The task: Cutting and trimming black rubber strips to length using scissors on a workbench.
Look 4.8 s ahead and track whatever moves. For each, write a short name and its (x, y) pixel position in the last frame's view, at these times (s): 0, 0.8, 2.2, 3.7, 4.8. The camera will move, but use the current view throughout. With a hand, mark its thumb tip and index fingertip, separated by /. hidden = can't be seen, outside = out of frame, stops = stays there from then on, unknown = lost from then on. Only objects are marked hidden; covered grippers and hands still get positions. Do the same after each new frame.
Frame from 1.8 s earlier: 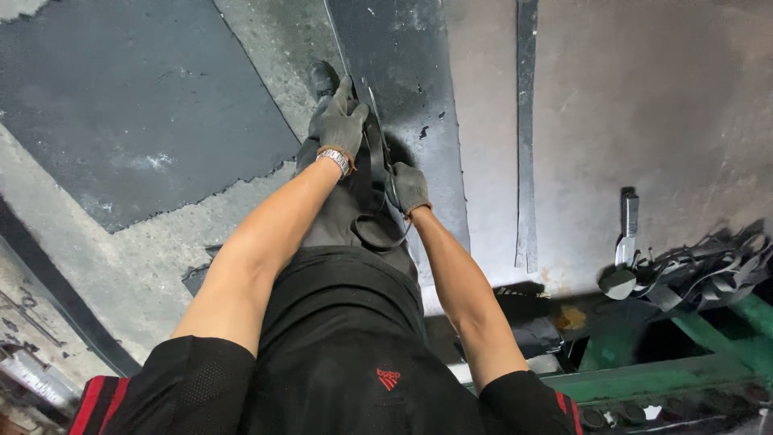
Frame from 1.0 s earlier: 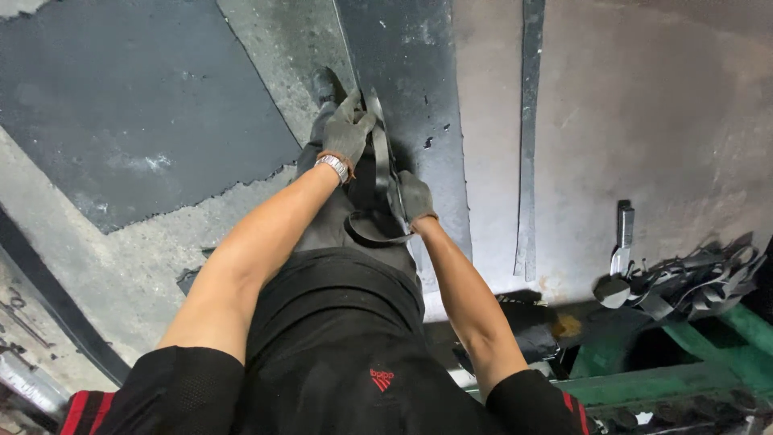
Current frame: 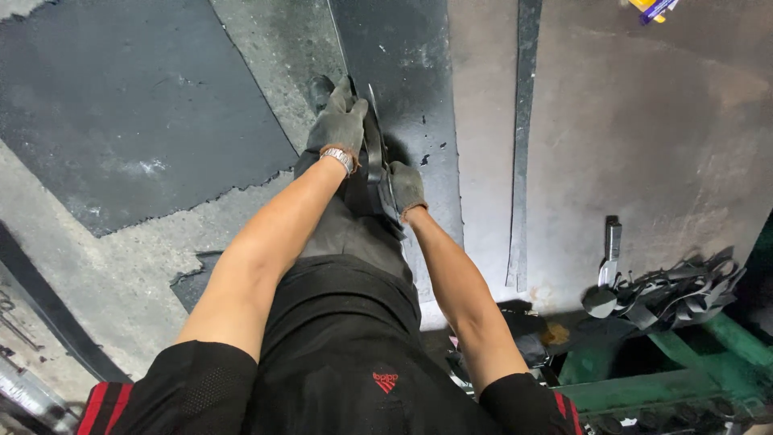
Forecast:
large metal scissors: (383, 143) (382, 135) (376, 118) (368, 88) (361, 58)
narrow black rubber offcut strip: (373, 155) (368, 136) (363, 109) (348, 69) (337, 42)
left hand: (364, 101)/(350, 74) (364, 97)/(353, 71) (352, 66)/(338, 35) (340, 22)/(323, 1) (333, 14)/outside
right hand: (380, 172)/(387, 176) (374, 160)/(384, 166) (369, 143)/(380, 153) (357, 108)/(372, 123) (348, 76)/(365, 92)

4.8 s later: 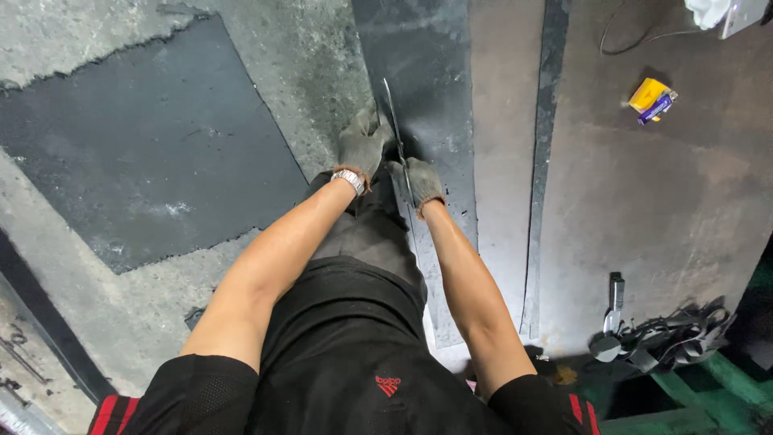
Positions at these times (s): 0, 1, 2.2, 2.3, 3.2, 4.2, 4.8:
large metal scissors: (400, 145) (394, 146) (389, 120) (388, 120) (383, 86) (384, 89) (376, 52)
narrow black rubber offcut strip: (386, 143) (381, 120) (373, 91) (372, 90) (368, 71) (365, 57) (357, 16)
left hand: (385, 123)/(373, 98) (375, 90)/(360, 64) (368, 56)/(352, 31) (367, 55)/(350, 30) (365, 31)/(352, 12) (358, 14)/outside outside
right hand: (389, 161)/(400, 170) (389, 165)/(402, 172) (381, 138)/(393, 148) (381, 137)/(392, 147) (373, 106)/(387, 119) (376, 109)/(386, 116) (363, 73)/(366, 82)

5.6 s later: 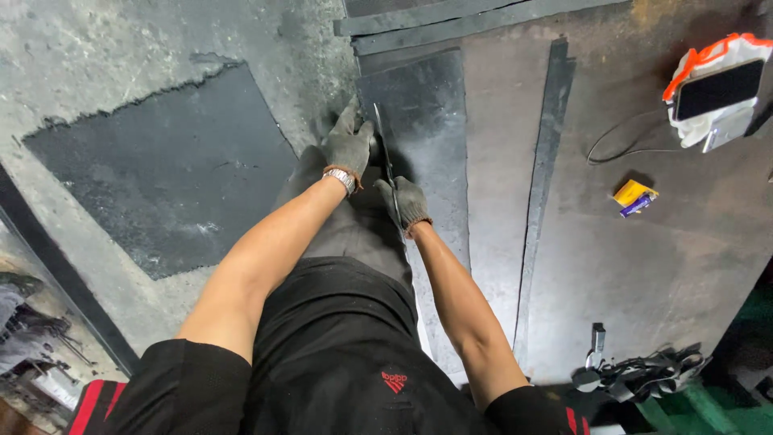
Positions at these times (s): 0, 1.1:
large metal scissors: (389, 167) (385, 141)
narrow black rubber offcut strip: (374, 151) (371, 128)
right hand: (377, 182)/(393, 191) (372, 157)/(389, 167)

